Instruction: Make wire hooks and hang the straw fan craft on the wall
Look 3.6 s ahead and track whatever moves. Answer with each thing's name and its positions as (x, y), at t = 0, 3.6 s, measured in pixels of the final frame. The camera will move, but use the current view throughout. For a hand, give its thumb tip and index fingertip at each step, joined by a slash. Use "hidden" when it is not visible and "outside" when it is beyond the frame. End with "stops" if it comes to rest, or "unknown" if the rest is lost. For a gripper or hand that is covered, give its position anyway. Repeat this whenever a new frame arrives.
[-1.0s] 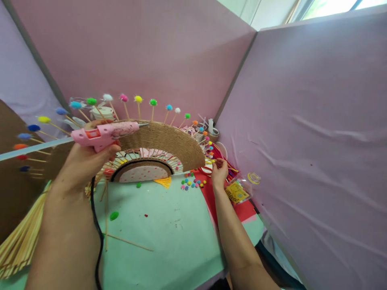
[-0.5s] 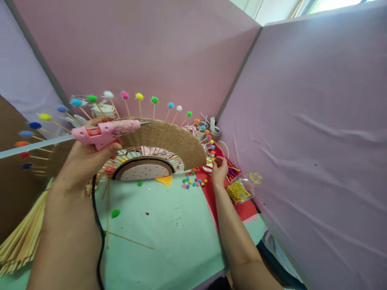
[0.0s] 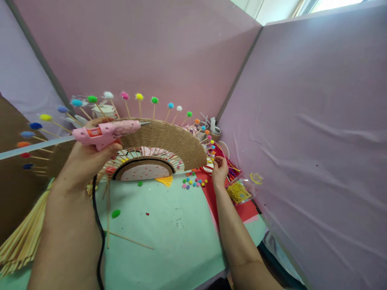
straw fan with pom-poms: (144, 146) (135, 154)
pink hot glue gun: (105, 132) (117, 143)
left hand: (126, 145)/(117, 129) (132, 152)/(107, 120)
right hand: (215, 161)/(215, 157) (151, 147)/(149, 149)

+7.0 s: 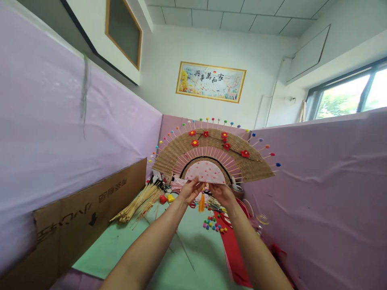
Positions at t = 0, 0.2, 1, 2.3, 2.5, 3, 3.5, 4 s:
straw fan with pom-poms: (207, 155) (201, 155) (199, 162) (200, 141) (198, 142) (198, 146) (197, 148) (202, 148)
left hand: (199, 177)/(198, 174) (194, 176)/(194, 173) (190, 181)/(190, 180) (194, 152)/(193, 150) (193, 152)/(192, 151) (193, 158)/(192, 157) (192, 160)/(191, 159) (194, 162)/(192, 161)
right hand: (213, 182)/(215, 174) (209, 185)/(211, 180) (202, 181)/(205, 180) (205, 154)/(206, 154) (203, 154)/(204, 155) (202, 158)/(203, 158) (201, 161)/(202, 160) (206, 163)/(207, 163)

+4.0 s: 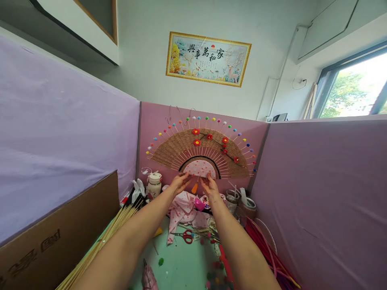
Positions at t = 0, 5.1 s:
straw fan with pom-poms: (200, 151) (200, 161)
left hand: (188, 173)/(186, 172) (183, 186)/(188, 181)

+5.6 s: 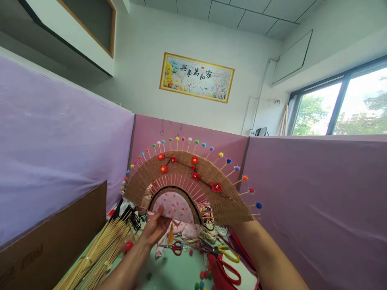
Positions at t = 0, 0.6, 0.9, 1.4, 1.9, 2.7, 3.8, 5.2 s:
straw fan with pom-poms: (178, 183) (172, 188) (169, 191) (165, 191) (167, 206) (170, 241) (173, 244) (175, 251)
long wire hook: (180, 129) (180, 129) (174, 129) (181, 121) (195, 117) (190, 139) (210, 177) (201, 202)

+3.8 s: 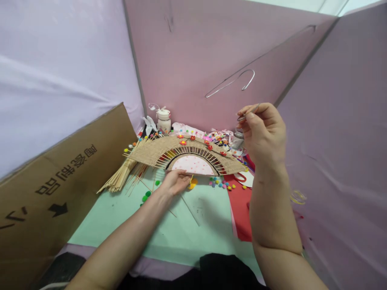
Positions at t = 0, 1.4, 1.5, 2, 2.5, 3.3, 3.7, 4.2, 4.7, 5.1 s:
long wire hook: (248, 71) (223, 117) (226, 116) (204, 150) (212, 149) (223, 157) (215, 157) (212, 137) (199, 148) (218, 113)
left hand: (187, 172)/(189, 167) (175, 218)/(171, 220) (176, 211)/(172, 211) (186, 141)/(193, 143) (195, 137)/(197, 138) (212, 143)/(209, 153) (213, 139)/(208, 145) (193, 119)/(197, 122) (178, 107)/(181, 106) (214, 96)/(214, 104)
right hand: (248, 112)/(247, 117) (228, 144)/(229, 146) (226, 146)/(227, 148) (218, 162)/(218, 165) (232, 163)/(234, 165) (240, 166)/(241, 169) (227, 168)/(226, 165) (227, 145)/(225, 150) (214, 169)/(211, 168) (224, 102)/(223, 108)

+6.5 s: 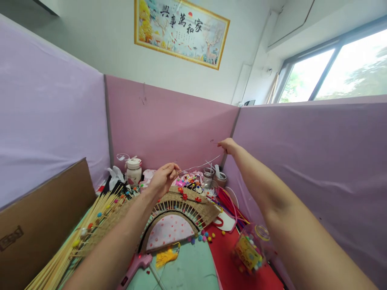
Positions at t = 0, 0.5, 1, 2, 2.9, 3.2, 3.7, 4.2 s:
long wire hook: (204, 164) (205, 159) (211, 154) (206, 133) (201, 122) (202, 124) (197, 123) (197, 119)
short wire hook: (144, 95) (144, 95) (144, 95) (144, 95) (144, 95) (144, 95) (144, 95) (139, 85)
left hand: (177, 162)/(179, 168) (178, 160)/(177, 169) (188, 167)/(189, 177) (192, 142)/(196, 147) (193, 146)/(192, 142) (187, 151)/(184, 147) (144, 114)/(137, 113) (143, 89)/(145, 91)
right hand: (217, 143)/(218, 145) (219, 135)/(221, 137) (223, 128)/(224, 127) (227, 101)/(224, 110) (196, 134)/(195, 135) (196, 138)/(196, 140) (200, 130)/(199, 128) (187, 129)/(186, 126)

